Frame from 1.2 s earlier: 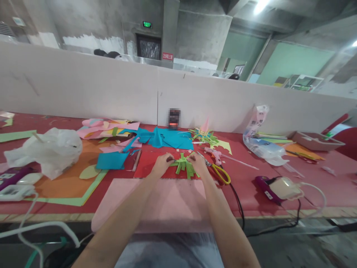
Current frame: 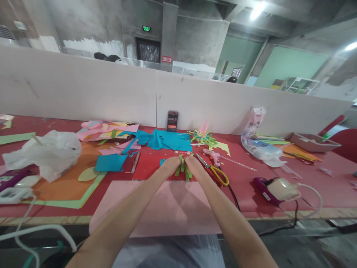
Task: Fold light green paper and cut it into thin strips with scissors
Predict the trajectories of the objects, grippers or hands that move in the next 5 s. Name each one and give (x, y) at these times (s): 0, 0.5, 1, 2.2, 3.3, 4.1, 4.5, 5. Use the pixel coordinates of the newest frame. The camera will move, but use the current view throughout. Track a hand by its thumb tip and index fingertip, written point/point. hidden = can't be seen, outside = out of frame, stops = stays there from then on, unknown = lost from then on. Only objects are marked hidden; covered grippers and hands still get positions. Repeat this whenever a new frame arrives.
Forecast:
left hand: (178, 164)/(180, 167) (174, 161)/(175, 161) (175, 157)/(176, 157) (176, 164)/(176, 164) unknown
right hand: (187, 163)/(185, 166) (190, 163)/(189, 163) (183, 158)/(183, 159) (182, 165)/(180, 164) (183, 165)/(182, 166) (183, 168)/(182, 166) (177, 164)/(180, 165) (179, 164)/(180, 165)

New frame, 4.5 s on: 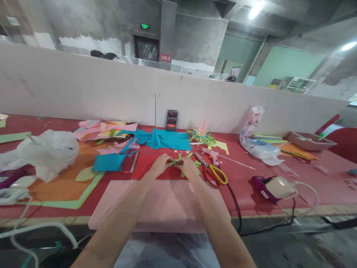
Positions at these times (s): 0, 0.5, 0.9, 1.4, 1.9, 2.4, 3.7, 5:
pile of light green paper strips: (182, 163) (181, 163) (182, 163) (184, 164) (184, 163) (183, 163) (191, 166) (191, 166)
left hand: (174, 163)/(173, 162) (173, 162)/(172, 162) (170, 162)/(171, 161) (175, 163)/(175, 161) (178, 178)/(178, 174) (178, 178)/(178, 176) unknown
right hand: (176, 164)/(179, 164) (178, 163)/(179, 164) (176, 163)/(177, 163) (182, 162)/(183, 162) (182, 166)/(183, 166) (181, 166)/(182, 166) (204, 157)/(199, 164) (190, 159)/(188, 160)

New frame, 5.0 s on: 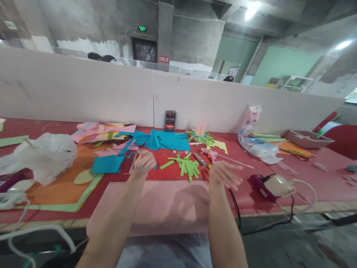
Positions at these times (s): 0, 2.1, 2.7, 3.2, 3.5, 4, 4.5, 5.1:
blue paper flower cutout: (155, 166) (161, 163) (164, 158) (165, 158) (164, 158) (164, 157) (164, 154) (155, 133)
left hand: (156, 150)/(163, 152) (160, 159)/(158, 159) (163, 158)/(160, 162) (164, 158)/(164, 155) (165, 158)/(166, 160) (163, 156)/(165, 156) (163, 156)/(162, 160) (152, 153)/(156, 155)
right hand: (188, 159)/(187, 160) (165, 159)/(164, 163) (171, 156)/(169, 162) (168, 161)/(168, 162) (169, 159)/(170, 161) (170, 158)/(168, 160) (172, 157)/(172, 157) (161, 132)/(161, 132)

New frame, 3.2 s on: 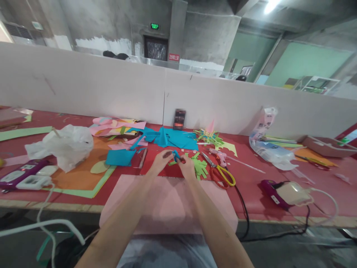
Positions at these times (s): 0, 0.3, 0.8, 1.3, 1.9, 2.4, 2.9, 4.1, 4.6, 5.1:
blue paper flower cutout: (176, 156) (175, 156) (174, 154) (175, 151) (167, 131) (163, 131) (162, 131) (164, 140) (159, 137) (152, 139)
left hand: (174, 156)/(173, 152) (174, 155)/(175, 157) (173, 153)/(174, 153) (173, 154)/(172, 158) (162, 150)/(166, 152) (164, 152)/(169, 155) (165, 151)/(169, 156) (165, 151)/(169, 156) (162, 151)/(167, 155) (158, 150)/(165, 154)
right hand: (177, 159)/(177, 160) (178, 157)/(179, 159) (180, 156)/(177, 158) (182, 155)/(181, 155) (172, 130)/(171, 130) (168, 131)/(169, 131) (167, 130)/(168, 130) (182, 130)/(182, 133) (154, 138)/(156, 139) (152, 140)/(157, 144)

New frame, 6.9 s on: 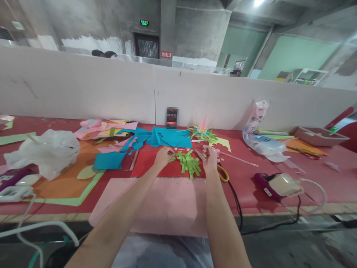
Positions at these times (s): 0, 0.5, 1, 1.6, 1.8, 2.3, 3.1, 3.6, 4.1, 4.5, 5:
light green paper strip: (174, 156) (172, 144) (167, 141) (179, 152) (175, 156) (173, 162) (174, 158) (186, 152) (194, 153) (196, 152) hidden
left hand: (174, 155)/(173, 156) (167, 153)/(168, 155) (167, 151)/(168, 152) (174, 156)/(175, 163) (170, 151)/(174, 160) (175, 158)/(173, 162) (174, 159)/(174, 160) (177, 162)/(176, 166) (162, 155)/(162, 158) (167, 162)/(164, 162) (171, 162)/(169, 161)
right hand: (209, 146)/(205, 149) (186, 156)/(187, 155) (196, 149)/(194, 153) (178, 154)/(175, 154) (177, 154)/(174, 154) (177, 156)/(172, 153) (177, 154)/(176, 157) (188, 149)/(186, 150) (196, 151)/(197, 151) (197, 154)/(197, 156) (193, 156)/(193, 155)

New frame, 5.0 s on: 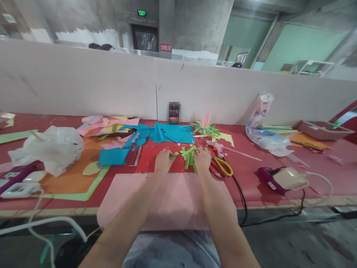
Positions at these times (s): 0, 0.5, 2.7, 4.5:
left hand: (175, 157)/(172, 156) (171, 154)/(170, 155) (177, 168)/(180, 162) (141, 151)/(141, 148)
right hand: (197, 151)/(196, 150) (186, 151)/(185, 151) (168, 148)/(166, 148) (190, 143)/(184, 146)

